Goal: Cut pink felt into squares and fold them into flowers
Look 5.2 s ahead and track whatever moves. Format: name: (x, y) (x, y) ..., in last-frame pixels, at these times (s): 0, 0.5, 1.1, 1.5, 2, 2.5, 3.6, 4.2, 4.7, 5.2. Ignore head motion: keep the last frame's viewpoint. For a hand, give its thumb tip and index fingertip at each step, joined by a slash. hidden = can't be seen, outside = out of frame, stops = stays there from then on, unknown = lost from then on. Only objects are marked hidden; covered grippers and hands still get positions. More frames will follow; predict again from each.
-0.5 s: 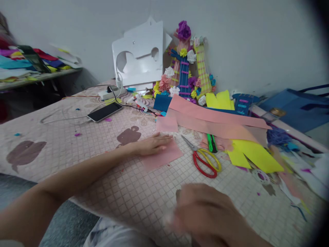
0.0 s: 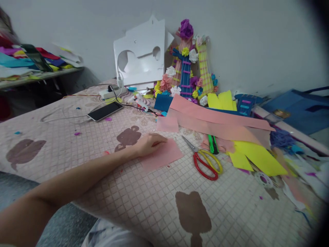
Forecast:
small pink felt rectangle: (162, 155) (162, 155) (162, 155) (162, 155) (162, 155) (162, 155) (171, 172) stops
red and yellow handled scissors: (202, 156) (202, 156) (202, 156) (202, 156) (202, 158) (207, 152) (203, 150) stops
left hand: (163, 143)/(168, 143) (154, 130)/(154, 130) (174, 139)/(175, 142) (150, 113)/(154, 114) (170, 150)/(167, 139) (170, 146)/(167, 142) (174, 150)/(173, 140) (172, 146)/(171, 137) (168, 143)/(169, 140) (172, 145)/(172, 139)

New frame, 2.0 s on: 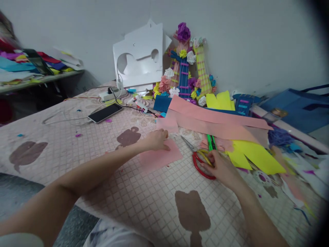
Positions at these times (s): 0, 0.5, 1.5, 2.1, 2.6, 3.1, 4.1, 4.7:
small pink felt rectangle: (161, 155) (161, 155) (170, 171) stops
red and yellow handled scissors: (200, 156) (205, 150) (207, 149) (206, 149) (206, 149) (202, 149) (205, 150) (210, 149)
left hand: (169, 149)/(166, 139) (168, 146)/(166, 142) (173, 150)/(172, 140) (171, 146)/(170, 137) (167, 143)/(168, 139) (171, 144)/(171, 139) (153, 111)/(152, 110) (175, 151)/(176, 145)
right hand: (203, 163)/(208, 158) (205, 161)/(204, 153) (195, 155)/(200, 154) unknown

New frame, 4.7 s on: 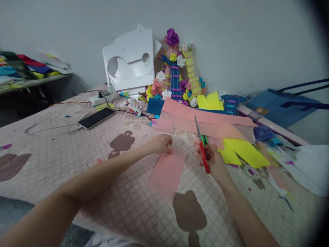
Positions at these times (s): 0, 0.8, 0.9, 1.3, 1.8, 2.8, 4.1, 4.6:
small pink felt rectangle: (168, 174) (170, 167) (171, 167) (165, 155) (153, 143) (151, 142) (148, 146) (147, 147)
red and yellow handled scissors: (203, 148) (196, 146) (198, 145) (202, 147) (190, 165) (187, 173) (184, 176) (185, 175)
left hand: (170, 152)/(171, 147) (180, 142)/(177, 146) (179, 149)/(176, 151) (170, 149)/(169, 150) (156, 136)/(159, 136) (152, 134)/(155, 134) (147, 148)/(153, 144) (146, 148)/(153, 143)
right hand: (194, 154)/(199, 151) (186, 154)/(193, 150) (188, 153)/(194, 149) (193, 150)/(194, 151) (200, 162)/(180, 168) (200, 166)/(174, 182) (194, 166)/(173, 186) (196, 166)/(178, 188)

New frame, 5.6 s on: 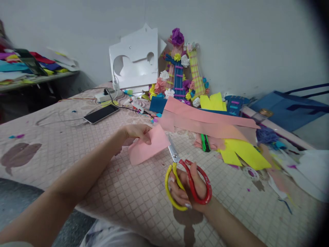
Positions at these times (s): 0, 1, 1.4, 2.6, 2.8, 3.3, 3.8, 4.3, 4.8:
small pink felt rectangle: (149, 145) (150, 146) (149, 146) (150, 149) (150, 149) (150, 147) (152, 150) (151, 150) (153, 152)
left hand: (148, 147)/(155, 142) (149, 148)/(156, 144) (148, 147)/(155, 143) (150, 151)/(158, 147) (150, 150)/(158, 147) (148, 149)/(157, 145) (152, 152)/(159, 148) (151, 151)/(158, 147) (152, 154)/(160, 148)

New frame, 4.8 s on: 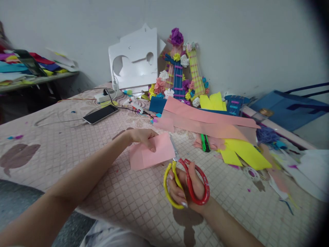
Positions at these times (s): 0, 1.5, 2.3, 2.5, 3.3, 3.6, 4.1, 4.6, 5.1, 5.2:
small pink felt rectangle: (152, 152) (153, 154) (153, 154) (153, 155) (152, 149) (149, 138) (164, 142) (169, 147) (170, 150) (165, 154)
red and yellow handled scissors: (182, 171) (182, 172) (182, 172) (183, 172) (188, 163) (187, 157) (194, 160) stops
left hand: (151, 154)/(160, 149) (152, 158)/(160, 152) (152, 158)/(161, 152) (152, 159)/(161, 154) (153, 150)/(159, 145) (155, 134)/(157, 131) (167, 138)/(169, 134) (169, 131)/(168, 136) (169, 138)/(167, 141) (160, 145)/(159, 144)
right hand: (193, 161)/(174, 180) (190, 162)/(172, 182) (193, 162)/(173, 183) (194, 162)/(172, 182) (187, 161)/(183, 169) (190, 163)/(195, 160) (180, 152)/(175, 154) (175, 149)/(177, 152) (177, 150)/(178, 154) (172, 157)/(176, 160)

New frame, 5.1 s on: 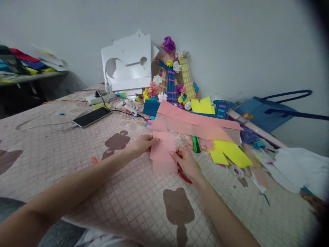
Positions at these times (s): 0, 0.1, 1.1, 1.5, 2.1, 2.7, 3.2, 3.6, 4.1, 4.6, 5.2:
small pink felt rectangle: (164, 152) (159, 156) (145, 166) stops
left hand: (162, 140)/(161, 143) (154, 147)/(153, 147) (132, 146)/(133, 142) (127, 169)/(132, 169) (130, 172)/(133, 174) (130, 172)/(134, 173) (130, 172)/(134, 173) (130, 170)/(135, 172) stops
right hand: (171, 152)/(172, 155) (166, 158)/(169, 162) (162, 168)/(160, 162) (158, 171)/(155, 171) (160, 169)/(155, 170) (159, 168)/(154, 168) (146, 165)/(143, 151) (155, 169)/(147, 153) (155, 167)/(147, 155) (155, 168)/(149, 153) (157, 165)/(149, 154)

